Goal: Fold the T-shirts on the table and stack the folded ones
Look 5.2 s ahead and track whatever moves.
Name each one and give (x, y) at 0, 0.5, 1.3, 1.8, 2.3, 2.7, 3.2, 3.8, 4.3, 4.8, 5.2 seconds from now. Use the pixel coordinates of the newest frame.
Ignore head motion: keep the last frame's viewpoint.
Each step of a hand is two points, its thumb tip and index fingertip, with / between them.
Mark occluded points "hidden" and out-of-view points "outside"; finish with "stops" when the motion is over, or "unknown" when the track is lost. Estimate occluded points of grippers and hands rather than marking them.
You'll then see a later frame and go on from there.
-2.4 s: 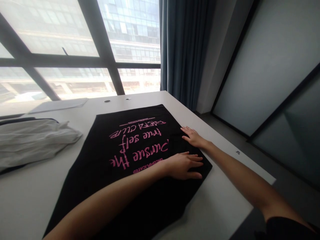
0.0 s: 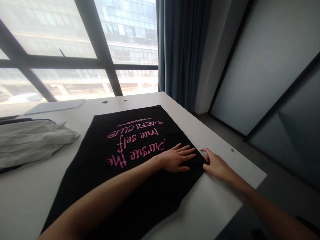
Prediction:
left hand: (189, 171)/(199, 156) (191, 177)/(203, 165) (171, 163)/(185, 154) (96, 179)/(107, 164) (89, 211)/(99, 184) (84, 196)/(89, 176) (88, 209)/(98, 184) (88, 208)/(97, 182) unknown
right hand: (207, 166)/(200, 151) (182, 134)/(177, 127) (174, 141)/(170, 132) (169, 146)/(165, 137) (171, 147)/(167, 136) (174, 143)/(172, 134) (174, 143)/(170, 136) (182, 129)/(181, 118) (178, 136)/(175, 128) (174, 141)/(171, 134) (174, 141)/(171, 134)

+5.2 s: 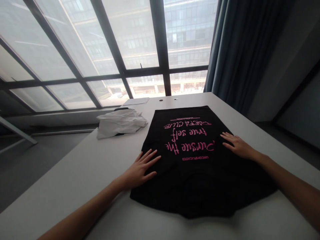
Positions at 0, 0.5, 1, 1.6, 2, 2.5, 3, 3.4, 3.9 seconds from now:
left hand: (156, 174)/(161, 157) (156, 174)/(161, 157) (156, 174)/(161, 157) (156, 176)/(165, 161) (157, 180)/(166, 164) (154, 171)/(163, 162) (143, 150)/(145, 140) (147, 155)/(147, 145) (150, 159)/(152, 148)
right hand: (223, 143)/(219, 135) (223, 144)/(220, 135) (223, 144)/(220, 135) (223, 144)/(220, 136) (223, 144)/(220, 135) (222, 143)/(220, 131) (224, 143)/(223, 133) (224, 143)/(224, 133) (241, 132)/(236, 128)

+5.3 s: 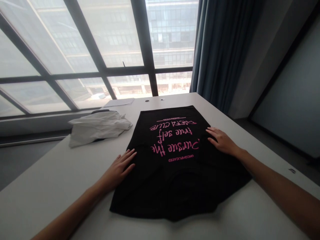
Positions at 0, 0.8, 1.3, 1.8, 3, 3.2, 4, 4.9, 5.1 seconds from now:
black T-shirt with pink lettering: (175, 143) (175, 143) (176, 146) (175, 143) (175, 134) (173, 132) (173, 130) stops
left hand: (134, 165)/(137, 153) (134, 207)/(149, 185) (129, 215)/(136, 212) (129, 175)/(132, 175) (129, 143)/(128, 142) (132, 136)/(130, 135) (136, 132)/(135, 131) (138, 130)/(137, 130) (139, 130)/(137, 130)
right hand: (208, 139)/(205, 131) (211, 162)/(201, 154) (234, 196)/(232, 196) (229, 166)/(226, 164) (216, 127)/(217, 128) (209, 122)/(209, 122) (201, 123)/(201, 122) stops

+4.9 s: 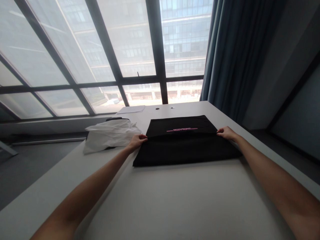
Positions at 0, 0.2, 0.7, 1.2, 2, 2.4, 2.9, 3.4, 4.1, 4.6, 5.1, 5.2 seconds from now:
black T-shirt with pink lettering: (184, 140) (185, 139) (184, 139) (184, 140) (184, 140) (184, 140) (184, 140) (184, 141) (185, 155) stops
left hand: (149, 139)/(148, 138) (150, 139)/(148, 139) (150, 139)/(151, 135) (166, 151)/(168, 143) (152, 156)/(154, 146) (137, 164)/(137, 158) (137, 165)/(137, 158) (137, 167)/(139, 158) (127, 199)/(128, 200) (132, 172)/(137, 167) (157, 168)/(161, 156) (157, 169)/(161, 157)
right hand: (216, 135)/(217, 134) (216, 135)/(217, 134) (216, 134)/(216, 133) (196, 143)/(195, 137) (229, 145)/(226, 140) (236, 151)/(236, 149) (238, 153)/(236, 146) (236, 155)/(235, 147) (252, 166)/(248, 157) (245, 153)/(238, 149) (215, 153)/(210, 144) (221, 150)/(217, 142)

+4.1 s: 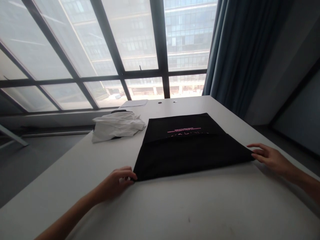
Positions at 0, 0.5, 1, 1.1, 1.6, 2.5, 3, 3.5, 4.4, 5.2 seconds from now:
left hand: (134, 180)/(135, 182) (139, 157)/(143, 153) (160, 156)/(164, 146) stops
right hand: (250, 155)/(247, 147) (244, 142)/(238, 140) (215, 143)/(211, 136) (221, 141)/(218, 134) (218, 139)/(215, 131) (221, 140)/(219, 132) (210, 145)/(207, 138) (215, 141)/(214, 136) (206, 151)/(202, 142) unknown

